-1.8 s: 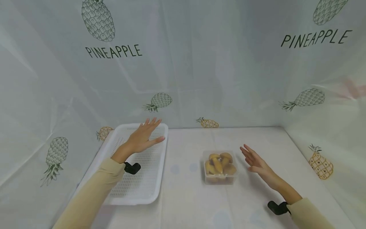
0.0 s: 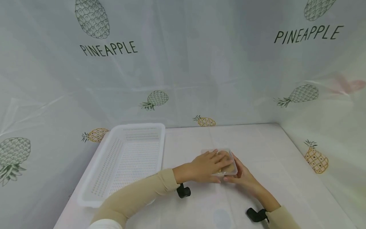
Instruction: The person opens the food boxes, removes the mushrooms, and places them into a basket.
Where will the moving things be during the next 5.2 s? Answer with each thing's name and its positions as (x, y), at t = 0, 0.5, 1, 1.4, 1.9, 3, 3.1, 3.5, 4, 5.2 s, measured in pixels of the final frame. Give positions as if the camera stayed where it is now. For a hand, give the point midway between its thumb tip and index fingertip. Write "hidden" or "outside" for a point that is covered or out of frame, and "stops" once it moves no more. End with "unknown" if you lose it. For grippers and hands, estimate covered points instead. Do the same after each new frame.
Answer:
left hand: (229, 173) (231, 172) (232, 173) (233, 173) (234, 172) (230, 158) (230, 156) (225, 146) (219, 135) (208, 123)

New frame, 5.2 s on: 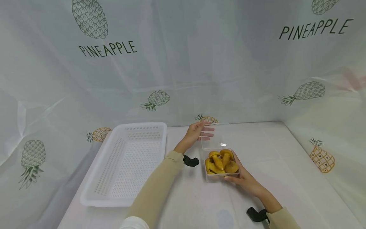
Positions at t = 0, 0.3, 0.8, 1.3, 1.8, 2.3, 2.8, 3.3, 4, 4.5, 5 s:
left hand: (210, 123) (209, 123) (205, 126) (205, 131) (204, 137) (204, 138) (204, 133) (202, 126) (208, 120) (220, 145) (223, 161)

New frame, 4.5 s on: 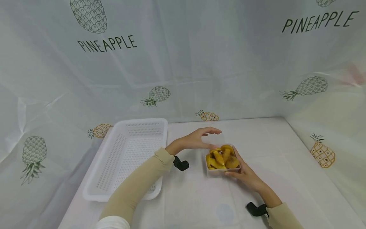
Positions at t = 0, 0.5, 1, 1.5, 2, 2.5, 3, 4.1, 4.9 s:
yellow mushroom with curved stem: (218, 156) (218, 156) (219, 157) (220, 158) (220, 156) (220, 153) (219, 149) (201, 134) (166, 128)
left hand: (220, 141) (224, 157) (224, 162) (224, 163) (225, 161) (226, 156) (225, 148) (202, 126) (164, 120)

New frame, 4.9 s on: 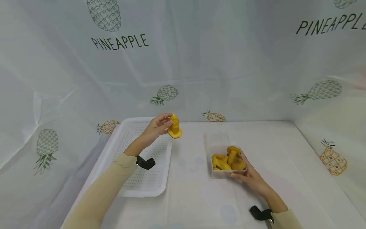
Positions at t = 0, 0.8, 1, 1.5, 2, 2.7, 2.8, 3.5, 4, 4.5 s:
yellow mushroom with curved stem: (174, 127) (153, 136) (153, 146) (142, 153) stops
left hand: (172, 119) (150, 130) (147, 132) (147, 129) (162, 125) (186, 124) (190, 125) (226, 149) (236, 159) (242, 164)

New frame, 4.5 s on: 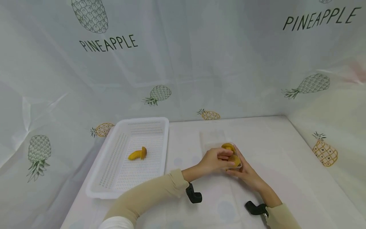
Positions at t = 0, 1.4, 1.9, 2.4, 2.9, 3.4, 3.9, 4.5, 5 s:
yellow mushroom with tapered stem: (234, 161) (234, 161) (232, 159) (229, 156) (221, 146) (203, 138) (183, 133) (159, 132) (146, 144)
left hand: (236, 160) (239, 163) (237, 160) (232, 153) (221, 142) (200, 133) (179, 129) (153, 128) (140, 140)

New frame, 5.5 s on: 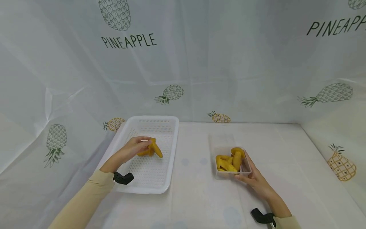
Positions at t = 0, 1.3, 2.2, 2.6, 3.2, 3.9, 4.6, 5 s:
yellow mushroom with tapered stem: (156, 148) (154, 166) stops
left hand: (151, 142) (177, 129) (225, 143) (232, 148) (238, 152) (241, 153) (245, 155) (246, 155)

